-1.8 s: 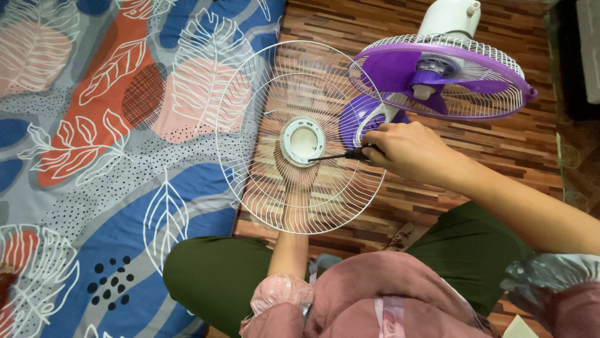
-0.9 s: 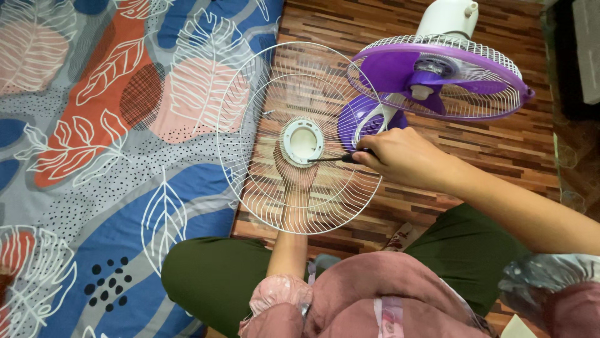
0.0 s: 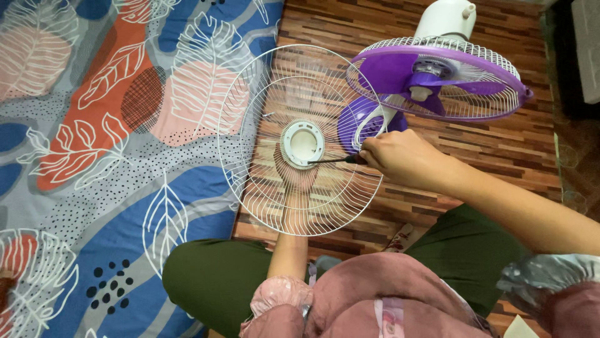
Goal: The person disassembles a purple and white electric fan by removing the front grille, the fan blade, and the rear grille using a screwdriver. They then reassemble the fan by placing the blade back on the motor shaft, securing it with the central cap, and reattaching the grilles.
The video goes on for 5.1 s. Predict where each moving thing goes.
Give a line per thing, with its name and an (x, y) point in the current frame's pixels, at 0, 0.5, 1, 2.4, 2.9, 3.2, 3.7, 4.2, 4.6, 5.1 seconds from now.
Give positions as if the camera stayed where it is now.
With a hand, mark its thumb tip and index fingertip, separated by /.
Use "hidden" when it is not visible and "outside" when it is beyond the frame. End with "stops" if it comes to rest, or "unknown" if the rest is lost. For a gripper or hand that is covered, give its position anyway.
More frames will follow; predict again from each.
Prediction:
right hand: (362, 156)/(374, 155) (368, 169)/(359, 146) (361, 160)/(381, 151) (361, 159)/(369, 151) (363, 162)/(371, 157) (364, 168)/(364, 151) (365, 164)/(371, 157) (369, 173)/(360, 149) (364, 167)/(366, 155) (365, 171)/(369, 157)

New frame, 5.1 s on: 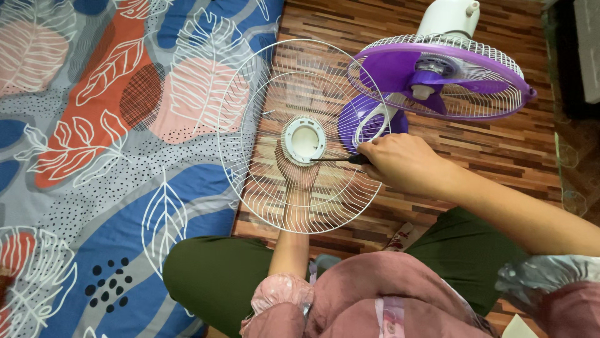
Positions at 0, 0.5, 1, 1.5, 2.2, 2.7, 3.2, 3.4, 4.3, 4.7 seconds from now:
black screwdriver: (352, 160) (353, 162) (353, 160) (352, 161) (352, 159) (350, 155) (353, 152) (355, 152) (362, 132) (363, 172)
right hand: (366, 169)/(370, 156) (373, 174)/(364, 152) (368, 169)/(370, 155) (372, 172)/(365, 151) (373, 169)/(363, 146) (372, 165)/(368, 149) (371, 162)/(370, 148) (373, 161)/(371, 149) (371, 150)/(370, 138) (366, 186)/(367, 173)

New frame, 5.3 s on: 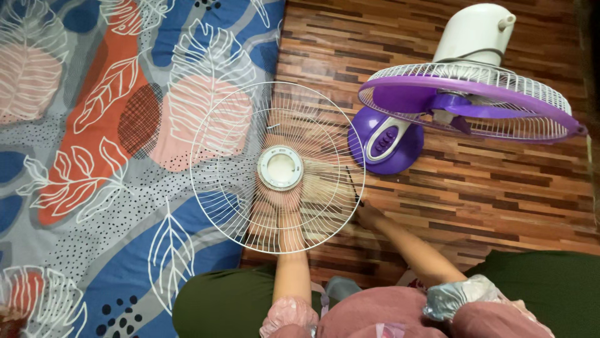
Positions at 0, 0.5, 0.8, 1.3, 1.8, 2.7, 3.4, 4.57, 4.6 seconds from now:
white wire front grille: hidden (281, 165) (280, 167) (280, 172) (284, 185) (286, 177) (289, 151) (324, 94) (324, 94)
round white grille cap: hidden (282, 166) (282, 168) (282, 170) (286, 178) (287, 176) (285, 177) (282, 152) (283, 152)
right hand: (355, 216)/(350, 207) (353, 212)/(354, 207) (348, 195)/(349, 193) (375, 144)/(358, 153) (358, 162)/(354, 158) (358, 167)/(350, 162) (356, 162)/(350, 158) (351, 132)/(348, 134) (351, 131)/(348, 133)

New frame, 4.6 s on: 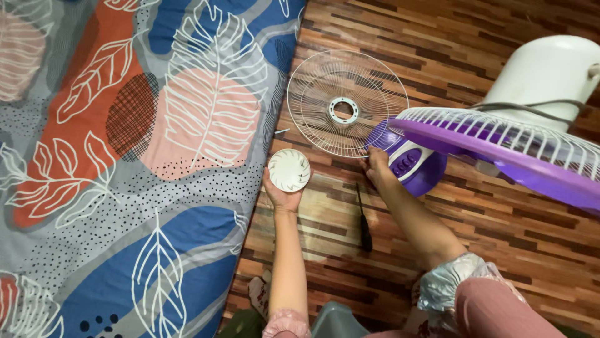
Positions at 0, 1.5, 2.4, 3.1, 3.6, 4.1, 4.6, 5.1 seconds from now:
white wire front grille: (346, 106) (351, 79) stops
round white grille cap: (289, 171) (299, 152) (294, 148) (318, 173) stops
purple grille rim ring: (506, 160) (506, 160) (506, 160) (506, 160) (497, 165) (524, 176) (543, 171) (539, 175)
left hand: (264, 167)/(282, 153) (285, 159)/(284, 154) (301, 155)/(304, 149) (408, 163)/(415, 152) (572, 216)/outside outside outside outside
right hand: (370, 142)/(366, 143) (355, 157)/(350, 160) (383, 168)/(377, 167) (468, 172)/(457, 166) (502, 183)/(495, 175) (582, 221)/(594, 221) outside outside

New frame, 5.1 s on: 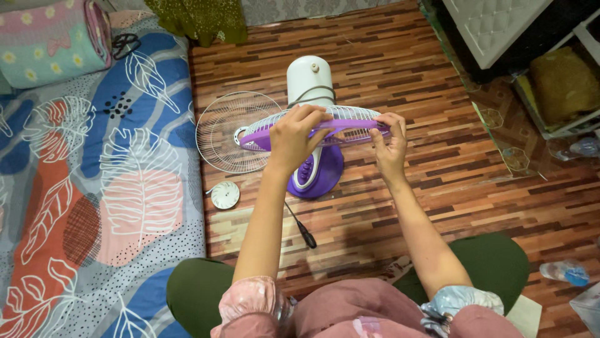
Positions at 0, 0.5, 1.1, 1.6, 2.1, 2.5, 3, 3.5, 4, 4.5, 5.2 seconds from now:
left hand: (331, 129)/(329, 118) (330, 129)/(327, 118) (308, 134)/(310, 122) (307, 134)/(305, 117) (309, 137)/(305, 119) (310, 138)/(304, 117) (317, 135)/(314, 116) (319, 133)/(315, 115) (318, 135)/(314, 115) (316, 134)/(315, 115) (321, 138)/(324, 117)
right hand: (370, 129)/(375, 119) (351, 126)/(358, 119) (339, 130)/(344, 122) (337, 133)/(345, 122) (335, 133)/(343, 126) (333, 134)/(340, 126) (375, 130)/(377, 116) (369, 127)/(370, 116) (355, 131)/(356, 119) (338, 138)/(342, 123) (335, 141)/(342, 128)

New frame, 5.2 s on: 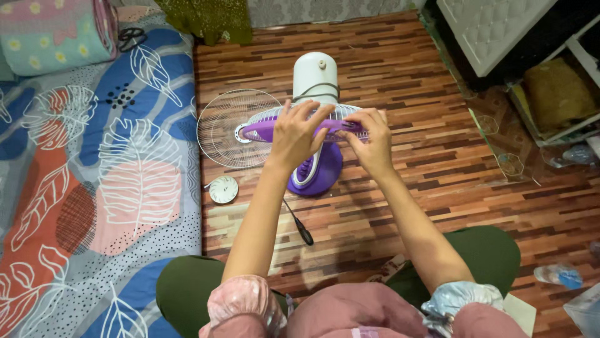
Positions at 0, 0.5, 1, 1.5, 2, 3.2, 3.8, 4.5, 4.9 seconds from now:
left hand: (326, 130)/(330, 108) (322, 128)/(326, 122) (324, 120)/(323, 118) (323, 119)/(320, 118) (323, 129)/(329, 110) (339, 114)/(338, 116) (341, 115)/(345, 107) (357, 120)/(356, 121) (357, 122)/(357, 120)
right hand: (340, 132)/(347, 119) (339, 133)/(345, 121) (341, 132)/(346, 118) (359, 129)/(362, 119) (355, 131)/(359, 120) (352, 132)/(358, 124) (367, 130)/(370, 121) stops

